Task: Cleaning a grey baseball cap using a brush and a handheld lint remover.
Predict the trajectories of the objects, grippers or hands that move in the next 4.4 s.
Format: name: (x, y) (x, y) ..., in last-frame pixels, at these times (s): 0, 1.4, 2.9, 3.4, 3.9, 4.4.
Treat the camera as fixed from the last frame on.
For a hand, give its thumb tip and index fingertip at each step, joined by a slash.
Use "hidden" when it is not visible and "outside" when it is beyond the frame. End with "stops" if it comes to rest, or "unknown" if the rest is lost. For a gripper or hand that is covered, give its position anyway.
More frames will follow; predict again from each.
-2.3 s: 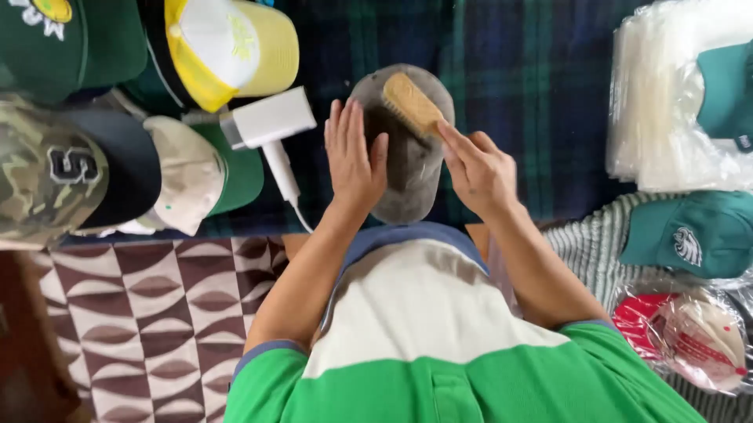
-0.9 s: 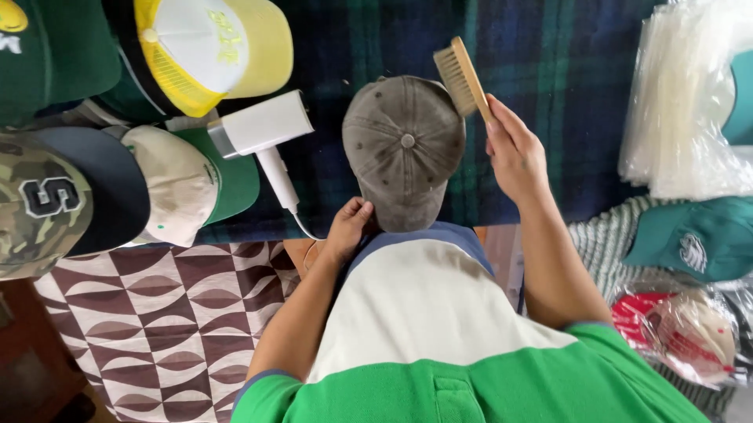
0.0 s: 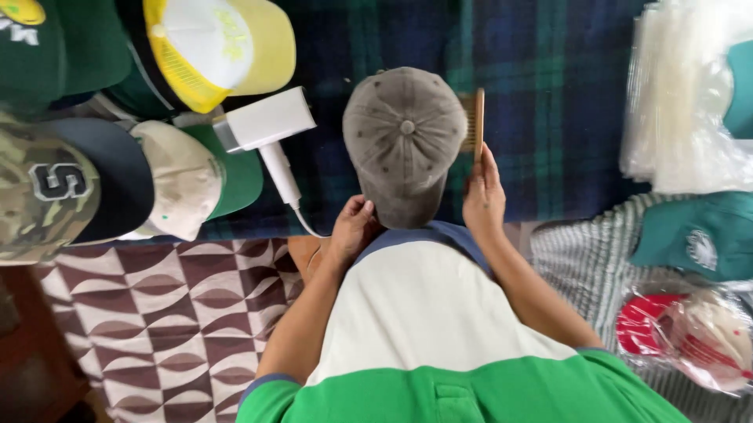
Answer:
wooden brush: (475, 127) (495, 137) (374, 56) (331, 132) (399, 112) (414, 70)
left hand: (373, 201)/(375, 197) (372, 199)/(373, 204) (357, 75)/(348, 78) (318, 150)/(321, 143) (380, 141)/(369, 109) (391, 62)/(378, 92)
right hand: (479, 167)/(484, 147) (496, 175)/(493, 174) (422, 145)/(417, 135) (419, 110)/(426, 73) (446, 104)/(443, 81) (460, 97)/(442, 91)

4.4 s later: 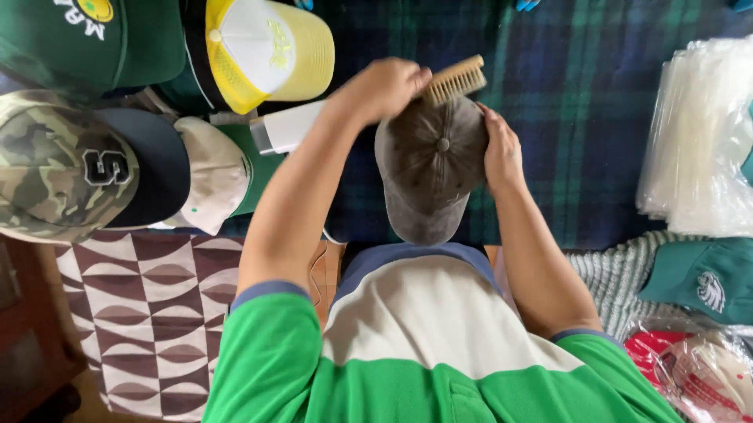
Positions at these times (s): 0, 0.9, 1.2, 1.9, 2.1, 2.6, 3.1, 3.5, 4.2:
grey baseball cap: (431, 165) (422, 162) (422, 160) (428, 159) (427, 159) (434, 150) stops
wooden brush: (451, 81) (434, 155) (364, 173) (369, 124) (360, 180) (408, 182) (399, 197) (390, 221) (387, 221)
left hand: (430, 71)/(413, 99) (422, 192)/(407, 164) (357, 196)/(353, 182) (358, 153)/(354, 133) (351, 196)/(354, 192) (380, 204)/(376, 187) (390, 193)/(391, 189) (351, 186)/(385, 197) (358, 181)/(392, 192)
right hand: (493, 111)/(473, 104) (462, 117)/(460, 90) (461, 116)/(459, 90) (483, 103)/(466, 92) (486, 104)/(482, 89) (427, 224)/(434, 203) (424, 230)/(423, 206) (414, 245)/(415, 232) (411, 233)/(415, 228)

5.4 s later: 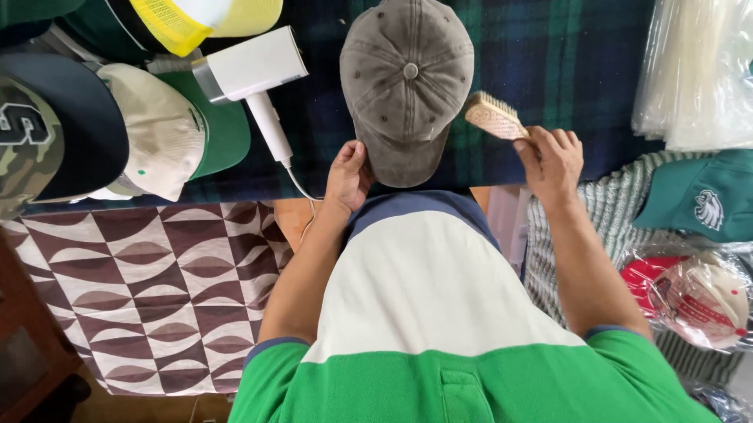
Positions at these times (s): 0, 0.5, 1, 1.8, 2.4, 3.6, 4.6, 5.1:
wooden brush: (499, 120) (497, 67) (497, 64) (481, 66) (433, 48) (404, 47) (476, 91) (487, 47)
left hand: (361, 144)/(365, 146) (367, 148)/(369, 149) (357, 39)/(361, 17) outside (368, 136)/(343, 114) (375, 168)/(376, 160) (373, 167)/(373, 160) (379, 162)/(380, 158)
right hand: (515, 144)/(523, 136) (510, 113)/(515, 115) (503, 104)/(480, 128) (492, 85)/(476, 97) (467, 90)/(468, 66) (448, 61)/(445, 50) (488, 116)/(480, 115) (497, 88)/(483, 85)

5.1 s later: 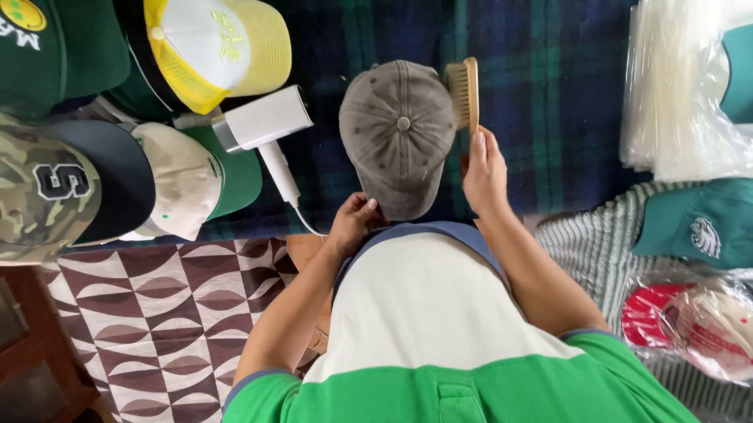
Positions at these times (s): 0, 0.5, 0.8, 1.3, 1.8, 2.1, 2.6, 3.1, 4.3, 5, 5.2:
grey baseball cap: (397, 137) (401, 137) (398, 140) (398, 140) (389, 122) (389, 122) (382, 124) (380, 126) (394, 139) stops
wooden brush: (467, 99) (473, 142) (426, 141) (431, 110) (452, 28) (355, 84) (342, 64) (345, 53) (369, 82) (343, 62) (356, 123)
left hand: (378, 200)/(378, 197) (375, 200)/(377, 196) (376, 200)/(376, 197) (374, 202)/(374, 200) (346, 186)/(349, 190) (364, 116)/(362, 103) (328, 81)/(320, 56) (334, 73)/(326, 55) (360, 111)/(346, 77) (334, 100)/(312, 67) (354, 162)/(330, 133)
right hand: (479, 134)/(468, 131) (478, 178)/(469, 168) (450, 175)/(455, 156) (462, 142)/(460, 128) (473, 75)/(474, 64) (385, 148)/(387, 121) (388, 147)/(385, 145) (395, 153)/(391, 148) (436, 107)/(439, 74) (437, 102)/(436, 74) (415, 102)/(407, 75)

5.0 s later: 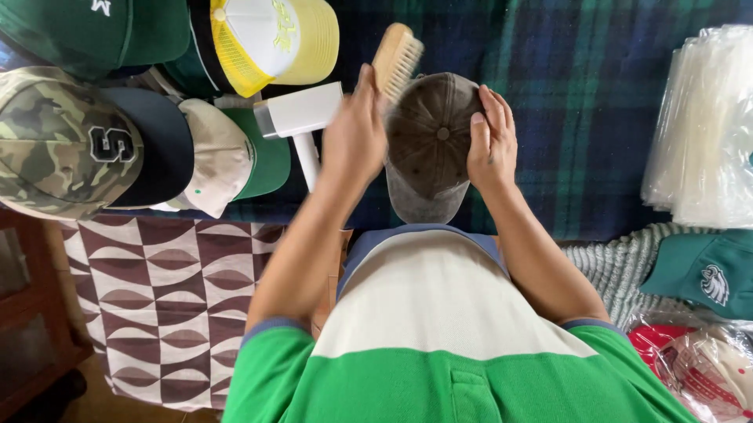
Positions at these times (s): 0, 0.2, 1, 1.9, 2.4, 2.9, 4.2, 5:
wooden brush: (394, 65) (394, 132) (419, 148) (367, 176) (396, 191) (385, 218) (441, 218) (545, 129)
left hand: (380, 99)/(363, 65) (390, 162)/(372, 131) (418, 165)/(402, 136) (371, 189)/(357, 177) (386, 202)/(369, 174) (394, 191)/(390, 182) (390, 183)/(393, 185) (389, 181)/(388, 180)
right hand: (480, 116)/(481, 89) (458, 112)/(454, 85) (463, 108)/(459, 77) (476, 117)/(482, 87) (426, 209)/(431, 182) (416, 222)/(422, 205) (458, 228)/(471, 220) (532, 153)/(541, 147)

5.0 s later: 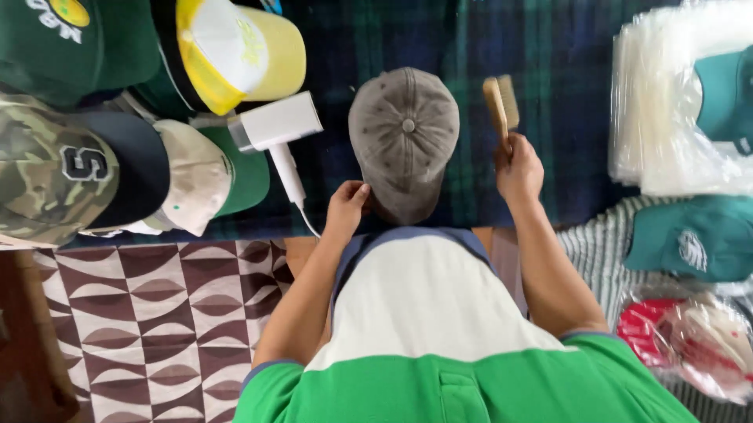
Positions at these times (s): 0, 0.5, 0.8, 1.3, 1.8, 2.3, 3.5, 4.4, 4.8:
wooden brush: (500, 112) (492, 118) (484, 124) stops
white handheld lint remover: (277, 132) (277, 132) (277, 132) (277, 132) (281, 129) (285, 95) (449, 51) (422, 50) (328, 34)
left hand: (367, 185)/(366, 186) (380, 80)/(389, 76) (367, 78)/(387, 80) (374, 74)/(386, 81) (300, 160)/(283, 158) (304, 128)/(290, 111) (403, 74)/(402, 59) (387, 92)/(374, 64) (312, 70)/(306, 75)
right hand: (499, 145)/(506, 138) (445, 91)/(438, 67) (448, 84)/(427, 80) (440, 84)/(418, 83) (438, 84)/(417, 80) (412, 140)/(453, 93) (397, 143)/(456, 103) (399, 144)/(454, 98) (396, 132)/(448, 87)

